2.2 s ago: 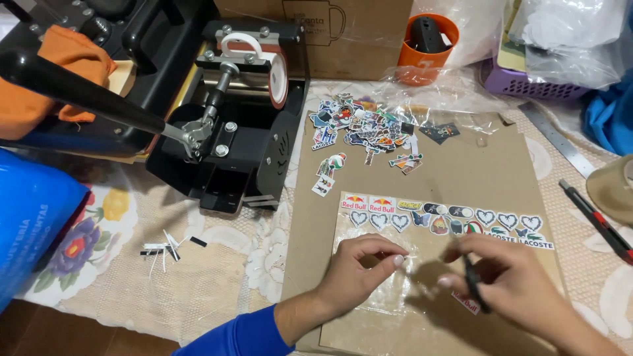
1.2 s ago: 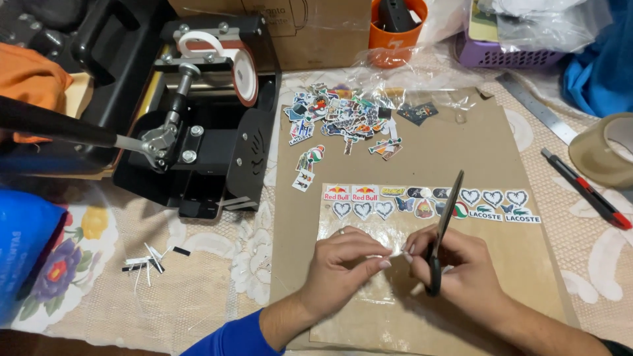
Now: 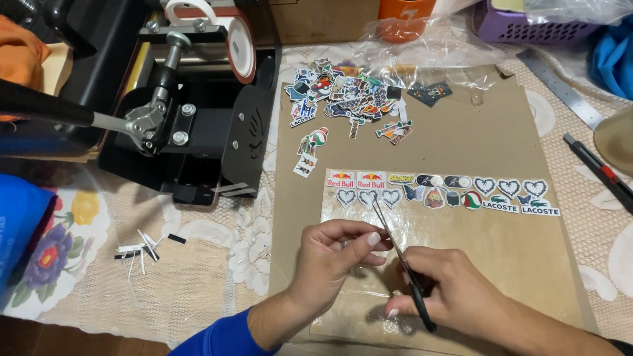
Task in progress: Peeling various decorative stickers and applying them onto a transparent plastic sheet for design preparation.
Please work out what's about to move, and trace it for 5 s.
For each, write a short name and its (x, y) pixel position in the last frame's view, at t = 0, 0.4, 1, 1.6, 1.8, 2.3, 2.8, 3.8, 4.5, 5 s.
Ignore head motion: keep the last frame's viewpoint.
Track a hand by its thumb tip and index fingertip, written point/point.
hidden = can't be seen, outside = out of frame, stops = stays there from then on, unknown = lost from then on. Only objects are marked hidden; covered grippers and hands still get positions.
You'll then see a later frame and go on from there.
black-handled scissors: (404, 262) (406, 256) (402, 255) (498, 166) (483, 157) (474, 153) stops
red and white Poké Ball sticker: (322, 84) (322, 84) (322, 84) (322, 84) (322, 84) (322, 84) (318, 95) (340, 267) (349, 228) (334, 211)
left hand: (377, 239)/(381, 231) (375, 237)/(380, 227) (374, 234)/(373, 221) (360, 325)/(380, 263) (366, 325)/(381, 252) (361, 288)/(363, 245) (301, 245)/(281, 207) (325, 291)/(317, 292) (333, 248)/(279, 193) (345, 253)/(307, 176)
right hand: (385, 313)/(413, 289) (384, 302)/(424, 283) (390, 272)/(417, 267) (528, 182)/(511, 150) (522, 148)/(503, 132) (332, 96)/(329, 85) (325, 99)/(325, 92) (369, 278)/(356, 272) (362, 227)/(361, 230) (349, 213)/(351, 189)

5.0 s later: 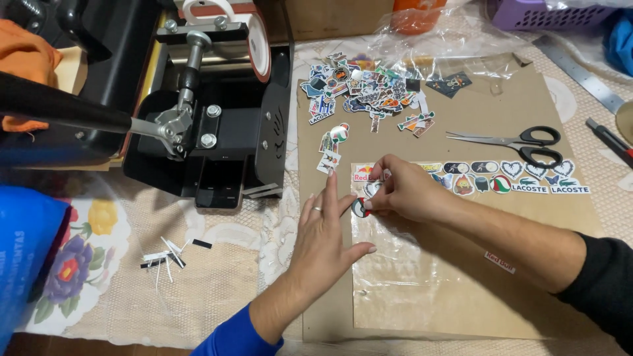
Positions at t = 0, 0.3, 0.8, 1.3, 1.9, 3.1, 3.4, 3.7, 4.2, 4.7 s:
black-handled scissors: (512, 142) (512, 142) (512, 142) (512, 142) (512, 142) (512, 142) (519, 146) (555, 126) (590, 248) (552, 218)
small strip of clear tape: hidden hidden hidden hidden hidden (342, 203) (353, 207) (369, 207) (492, 183) (488, 177)
left hand: (373, 249)/(331, 173) (373, 249)/(334, 174) (363, 234)/(330, 172) (368, 241)/(336, 174) (368, 239)/(344, 175) (333, 213)/(338, 204) (346, 216)/(348, 208) (362, 211)/(371, 206) (486, 191)/(496, 181) (482, 181)/(490, 175)
right hand: (373, 208)/(372, 184) (367, 212)/(369, 186) (364, 206)/(360, 201) (365, 199)/(359, 175) (361, 199)/(353, 175) (537, 158)/(496, 127) (540, 154)/(501, 137) (540, 154)/(535, 118) (474, 270)/(484, 224) (464, 250)/(478, 208)

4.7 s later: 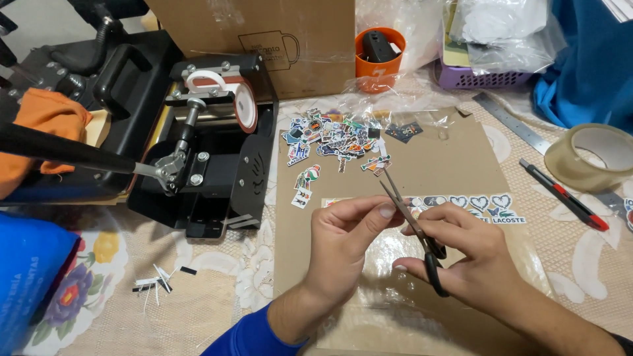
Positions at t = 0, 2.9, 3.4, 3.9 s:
black-handled scissors: (417, 230) (412, 167) stops
pile of assorted stickers: (335, 137) (338, 138) (323, 142) (327, 137)
right hand: (398, 269)/(406, 232) (361, 125)/(359, 113) (286, 199)/(302, 163) (339, 155)/(346, 139)

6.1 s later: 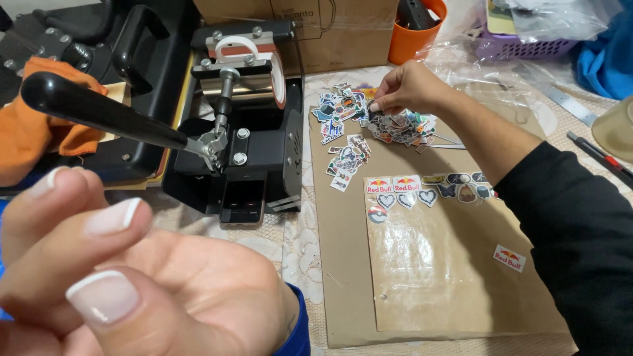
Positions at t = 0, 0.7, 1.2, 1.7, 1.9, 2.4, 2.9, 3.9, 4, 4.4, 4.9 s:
round blue Warriors logo sticker: (373, 107) (463, 152) (482, 175) (525, 188) (547, 198) (563, 205) (556, 203) (514, 189) (511, 187) (515, 183) (467, 190)
blue butterfly sticker: hidden (456, 165) (461, 234) (447, 282) stops
right hand: (370, 109)/(375, 107) (472, 159)/(473, 148) (481, 227)/(462, 204) (515, 200)/(522, 193) (564, 211)/(549, 203) (604, 233)/(572, 213) (579, 228)/(565, 207) (525, 197)/(523, 166) (525, 188)/(527, 157) (528, 181)/(524, 186) (469, 191)/(464, 201)

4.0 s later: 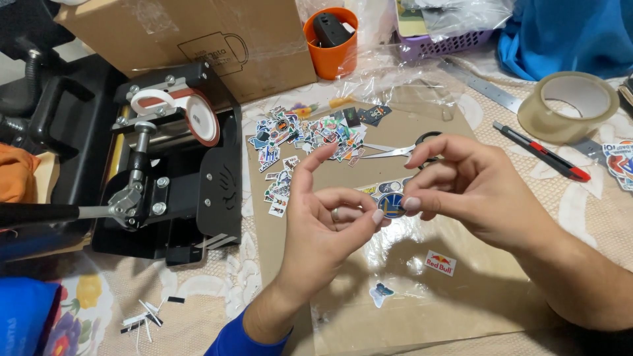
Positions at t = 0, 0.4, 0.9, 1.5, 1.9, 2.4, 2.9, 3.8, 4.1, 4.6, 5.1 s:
round blue Warriors logo sticker: (392, 205) (388, 203) (361, 210) (335, 233) stops
left hand: (381, 215)/(336, 151) (375, 211)/(333, 148) (352, 220)/(312, 157) (326, 264)/(312, 212) (327, 265)/(314, 214) (328, 266)/(319, 216) (328, 266)/(319, 215) (357, 277)/(365, 252) (360, 283)/(367, 254) (370, 295)/(387, 275) (370, 293)/(369, 293)
right hand: (409, 202)/(410, 170) (409, 195)/(411, 199) (374, 208)/(374, 216) (348, 232)/(353, 239) (343, 228)/(352, 235) (340, 232)/(353, 235) (338, 230)/(350, 227) (385, 264)/(376, 262) (379, 259)/(376, 261) (392, 245)/(394, 227) (386, 253)/(383, 226)

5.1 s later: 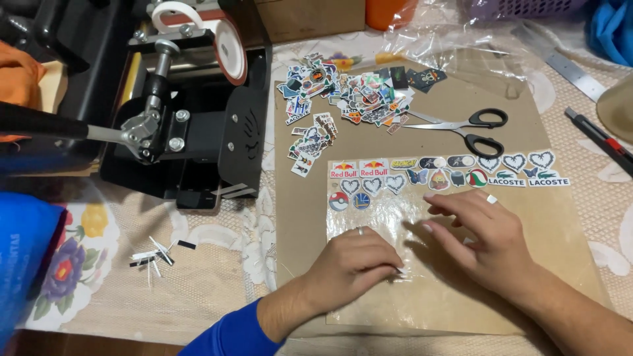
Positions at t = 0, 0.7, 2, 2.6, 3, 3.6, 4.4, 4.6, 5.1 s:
blue butterfly sticker: (399, 272) (403, 234) (396, 265) stops
round black and orange sticker: (316, 75) (316, 75) (319, 72) (413, 237) (418, 238) (412, 224) (390, 202) (385, 200) (386, 197)
left hand: (399, 269)/(399, 268) (358, 210)/(358, 207) (312, 70)/(315, 69) (406, 253)/(402, 247) (414, 261)/(409, 255) (402, 220)/(405, 216) (363, 206)/(371, 187) (364, 209)/(374, 195) (374, 210)/(383, 201)
right hand: (425, 230)/(427, 201) (418, 240)/(412, 210) (403, 264)/(393, 241) (418, 264)/(429, 249) (418, 256)/(424, 247) (423, 227)/(410, 221) (404, 202)/(403, 209) (399, 199)/(399, 207) (399, 197)/(400, 205)

